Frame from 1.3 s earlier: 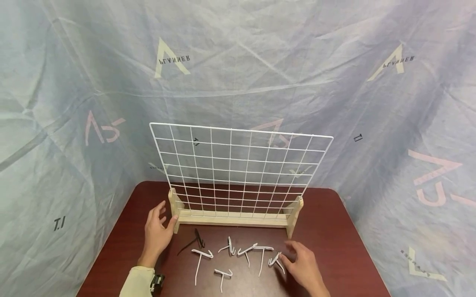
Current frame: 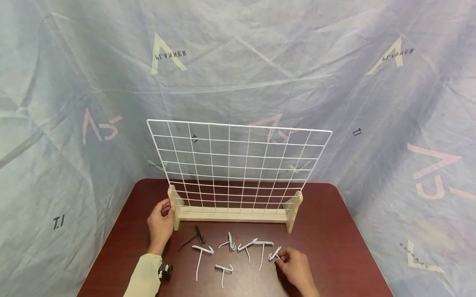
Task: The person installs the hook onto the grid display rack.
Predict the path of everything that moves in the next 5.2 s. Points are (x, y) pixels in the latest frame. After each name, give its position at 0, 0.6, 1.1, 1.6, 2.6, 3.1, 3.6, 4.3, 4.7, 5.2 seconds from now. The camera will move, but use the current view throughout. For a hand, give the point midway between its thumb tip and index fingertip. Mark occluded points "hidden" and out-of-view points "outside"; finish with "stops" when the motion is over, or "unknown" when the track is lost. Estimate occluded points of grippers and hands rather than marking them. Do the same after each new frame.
short white metal hook: (276, 255) (275, 254) (276, 254) (275, 253) (276, 233) (279, 223) (282, 210) (286, 190) (288, 182) (290, 169)
right hand: (278, 260) (278, 260) (280, 258) (280, 253) (280, 234) (284, 225) (286, 211) (290, 192) (292, 183) (295, 172)

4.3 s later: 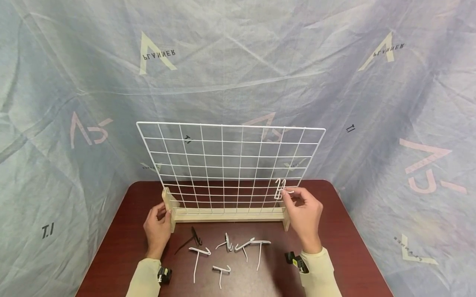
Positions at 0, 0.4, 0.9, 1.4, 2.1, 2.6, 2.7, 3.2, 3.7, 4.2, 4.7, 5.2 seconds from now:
short white metal hook: (281, 189) (283, 180) (285, 167) (285, 162) (283, 164) stops
right hand: (285, 191) (287, 182) (290, 171) (287, 164) (284, 167) (281, 169) (282, 170) (282, 172) (281, 181) (276, 195) (267, 216) (260, 236)

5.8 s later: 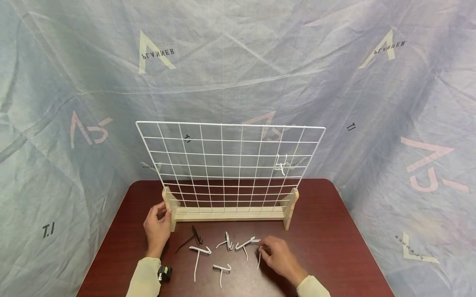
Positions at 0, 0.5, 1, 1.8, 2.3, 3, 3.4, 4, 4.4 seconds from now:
long white metal hook: (259, 246) (259, 246) (259, 246) (259, 246) (259, 245) (260, 237) (259, 229) (254, 218) (252, 209)
right hand: (260, 250) (261, 255) (261, 254) (261, 259) (261, 255) (261, 245) (261, 236) (257, 223) (255, 216)

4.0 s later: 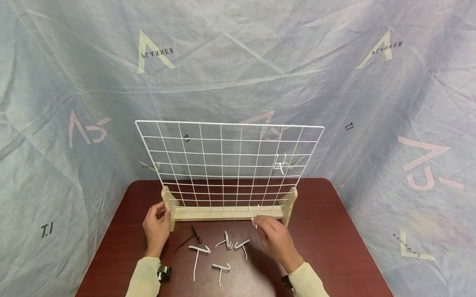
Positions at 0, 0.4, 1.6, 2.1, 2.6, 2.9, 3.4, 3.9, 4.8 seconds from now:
long white metal hook: (254, 217) (252, 208) (249, 165) (248, 162) (246, 165) stops
right hand: (257, 222) (255, 215) (250, 172) (248, 169) (246, 171) (246, 174) (246, 175) (247, 176) (247, 201)

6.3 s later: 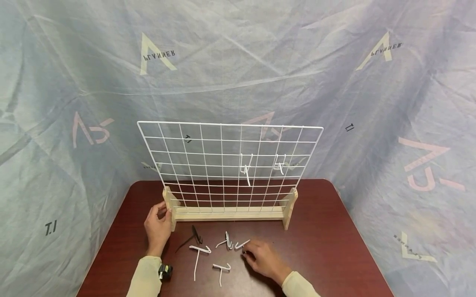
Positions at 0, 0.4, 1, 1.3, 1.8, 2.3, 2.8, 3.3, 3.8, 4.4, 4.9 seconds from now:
short white metal hook: (242, 246) (243, 246) (241, 247) (241, 247) (241, 246) (241, 245) (242, 244) (243, 242) (242, 238) (239, 230) (233, 222)
right hand: (244, 254) (245, 255) (244, 254) (244, 252) (246, 251) (247, 249) (248, 247) (247, 241) (245, 237) (241, 230) (236, 224)

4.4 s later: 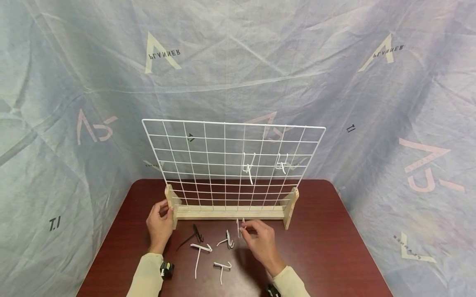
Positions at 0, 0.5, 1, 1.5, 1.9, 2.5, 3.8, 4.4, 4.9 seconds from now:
short white metal hook: (241, 228) (236, 219) (230, 207) (221, 193) (215, 184) (213, 166) stops
right hand: (242, 229) (237, 222) (231, 210) (220, 196) (214, 188) (211, 169) (207, 166) (210, 171) (215, 182)

